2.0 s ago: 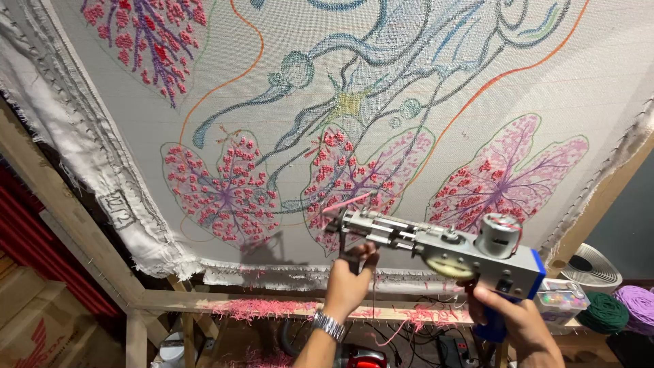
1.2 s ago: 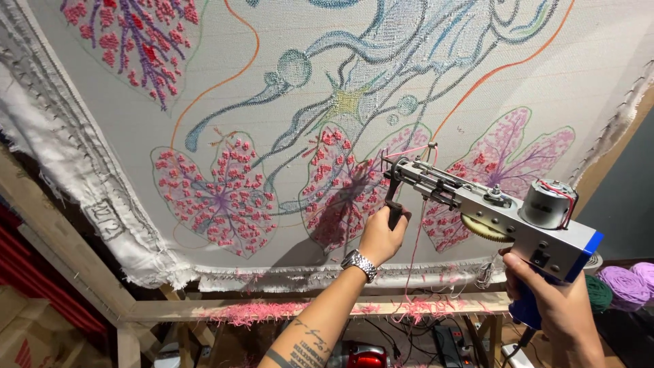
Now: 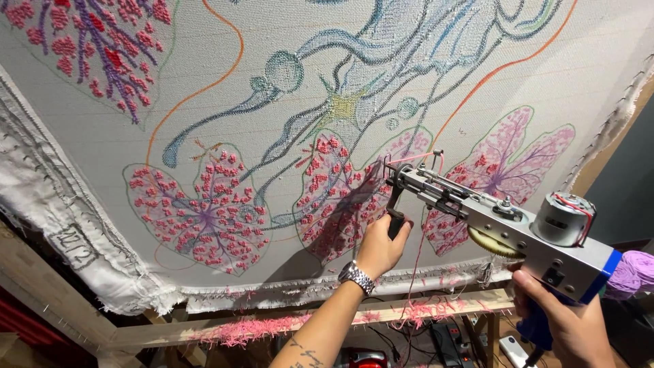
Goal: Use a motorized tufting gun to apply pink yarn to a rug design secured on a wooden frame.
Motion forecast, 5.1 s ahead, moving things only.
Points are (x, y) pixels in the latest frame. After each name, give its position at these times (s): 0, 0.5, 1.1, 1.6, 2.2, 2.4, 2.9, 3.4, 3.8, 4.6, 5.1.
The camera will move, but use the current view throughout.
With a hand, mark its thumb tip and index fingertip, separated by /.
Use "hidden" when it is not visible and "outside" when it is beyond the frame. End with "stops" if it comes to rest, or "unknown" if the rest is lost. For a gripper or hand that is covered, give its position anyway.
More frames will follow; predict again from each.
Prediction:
silver and blue tufting gun: (514, 231) (499, 224) (438, 215) (459, 210) (471, 212) (491, 223) (520, 242) (498, 233) (489, 227) (464, 208) (482, 218)
left hand: (408, 225)/(406, 222) (400, 215)/(399, 213) (377, 196)/(373, 192) (382, 195)/(380, 197) (397, 199)/(400, 188) (412, 211)/(414, 197) (432, 222)/(434, 223) (426, 230)/(420, 231) (423, 225)/(419, 222) (414, 199)/(409, 198) (420, 207)/(423, 200)
right hand: (520, 277)/(525, 275) (501, 264)/(507, 261) (440, 261)/(443, 242) (438, 250)/(444, 253) (454, 251)/(460, 250) (479, 267)/(478, 260) (512, 292)/(506, 276) (496, 286)/(498, 280) (486, 279)/(488, 274) (453, 256)/(454, 253) (476, 267)/(480, 258)

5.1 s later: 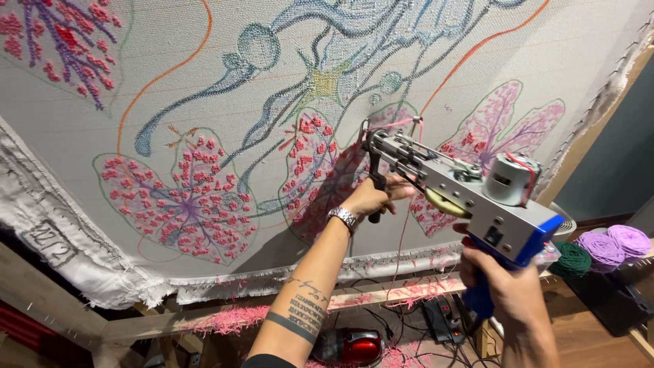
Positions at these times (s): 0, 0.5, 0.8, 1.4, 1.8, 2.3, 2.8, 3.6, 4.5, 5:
silver and blue tufting gun: (473, 200) (513, 226) (507, 224) (479, 205) (442, 193) (449, 185) (482, 199) (515, 228) (481, 211) (447, 189)
left hand: (410, 191)/(414, 183) (429, 210)/(424, 213) (424, 216)/(417, 218) (415, 199)/(411, 197) (399, 181)/(396, 185) (405, 175)/(401, 178) (411, 192)/(414, 181) (362, 146)/(356, 146) (408, 203)/(405, 194) (389, 177)/(390, 181)
right hand: (468, 250)/(471, 241) (511, 280)/(511, 271) (510, 278)/(513, 270) (476, 259)/(475, 252) (436, 242)/(438, 246) (444, 234)/(443, 235) (480, 249)/(480, 241) (513, 281)/(508, 257) (484, 263)/(485, 255) (444, 238)/(446, 238)

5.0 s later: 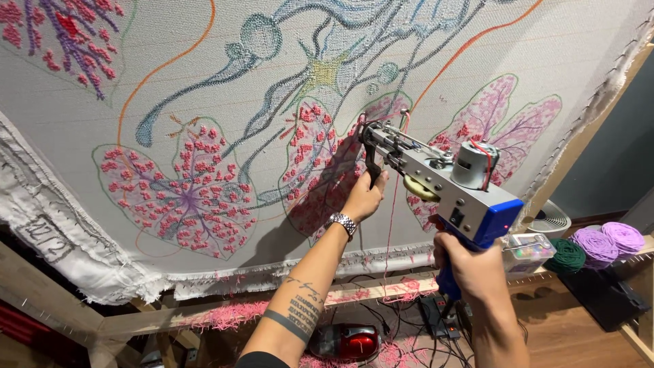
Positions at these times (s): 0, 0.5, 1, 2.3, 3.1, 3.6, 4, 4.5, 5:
silver and blue tufting gun: (445, 186) (448, 185) (481, 190) (506, 226) (480, 209) (437, 193) (440, 185) (472, 191) (521, 214)
left hand: (387, 174)/(387, 178) (387, 170)/(386, 165) (407, 182)/(412, 166) (367, 141)/(364, 140) (405, 200)/(392, 187) (391, 175)/(382, 187) (399, 172)/(386, 181) (414, 178)/(409, 172) (431, 198)/(433, 203)
right hand: (441, 235)/(443, 236) (443, 234)/(442, 235) (480, 241)/(477, 230) (510, 280)/(507, 265) (481, 260)/(477, 241) (437, 238)/(443, 224) (439, 237)/(443, 236) (470, 245)/(473, 239) (524, 273)/(524, 263)

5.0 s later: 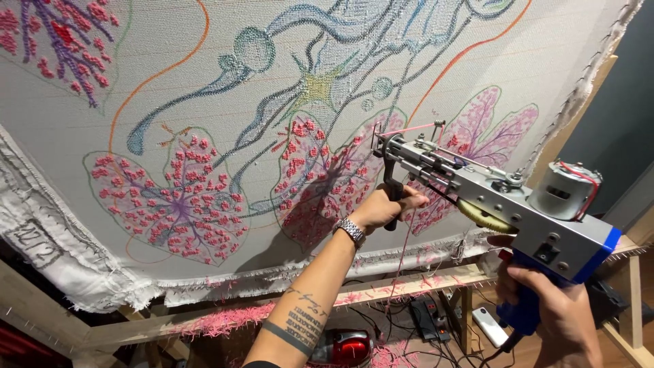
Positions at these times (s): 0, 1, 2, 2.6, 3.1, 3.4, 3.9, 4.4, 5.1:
silver and blue tufting gun: (508, 213) (456, 190) (444, 183) (511, 213) (542, 222) (541, 223) (536, 225) (517, 230) (491, 227)
left hand: (423, 199)/(424, 204) (408, 187)/(406, 186) (401, 173)/(396, 173) (431, 202)/(433, 206) (381, 145)/(364, 142) (364, 140)/(362, 138) (369, 140)/(365, 140) (377, 168)/(376, 164) (412, 213)/(416, 211)
right hand: (513, 268)/(512, 259) (460, 239)/(461, 232) (446, 229)/(446, 230) (515, 270)/(510, 259) (541, 279)/(525, 255) (538, 283)/(525, 275) (538, 285)/(523, 268) (526, 290)/(513, 271) (507, 289)/(498, 274)

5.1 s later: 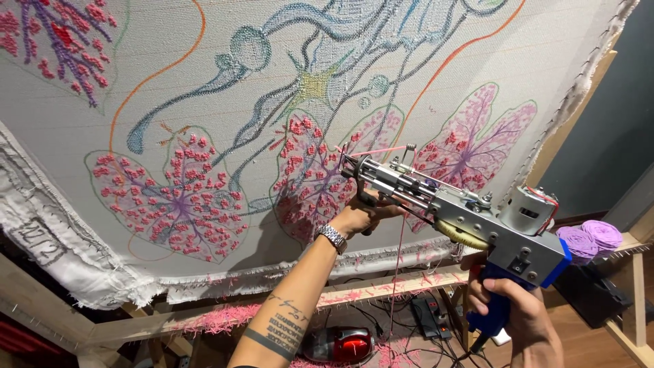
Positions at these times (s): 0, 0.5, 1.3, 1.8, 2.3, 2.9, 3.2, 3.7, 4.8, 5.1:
silver and blue tufting gun: (476, 222) (477, 224) (473, 206) (440, 193) (439, 194) (443, 197) (423, 185) (428, 181) (500, 197) (485, 201)
left hand: (399, 209)/(404, 207) (399, 211)/(384, 220) (414, 197)/(412, 201) (398, 183)/(398, 188) (393, 177)/(390, 182) (395, 180)/(388, 186) (383, 171)/(380, 175) (384, 167)/(379, 167) (419, 196)/(422, 200) (415, 201)/(413, 207)
right hand: (491, 282)/(483, 268) (490, 284)/(486, 269) (475, 265)/(470, 252) (443, 245)/(440, 234) (437, 242)/(435, 236) (441, 247)/(435, 237) (424, 235)/(425, 237) (425, 228)/(422, 229) (509, 260)/(508, 254) (496, 258)/(489, 250)

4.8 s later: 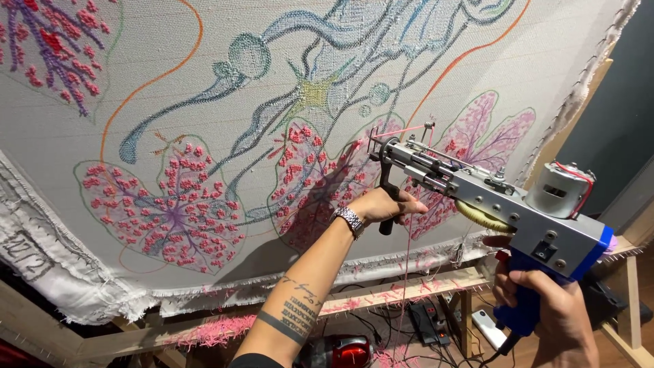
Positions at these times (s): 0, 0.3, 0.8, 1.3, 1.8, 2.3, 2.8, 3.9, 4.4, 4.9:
silver and blue tufting gun: (505, 208) (490, 211) (481, 205) (427, 197) (434, 188) (473, 200) (520, 218) (472, 188) (447, 180) (455, 176)
left hand: (421, 207)/(424, 211) (417, 212)/(415, 217) (416, 204)/(417, 205) (385, 180)/(380, 186) (389, 172)/(390, 171) (407, 193)/(415, 185) (433, 210)/(433, 210) (414, 187)/(418, 188) (402, 173)/(403, 178) (406, 168)/(408, 170)
right hand: (518, 273)/(517, 267) (505, 271)/(496, 262) (490, 262)/(487, 256) (434, 247)/(437, 238) (436, 236)/(436, 235) (485, 257)/(482, 243) (528, 284)/(515, 261) (484, 245)/(471, 222) (454, 228)/(451, 224) (459, 227)/(449, 215)

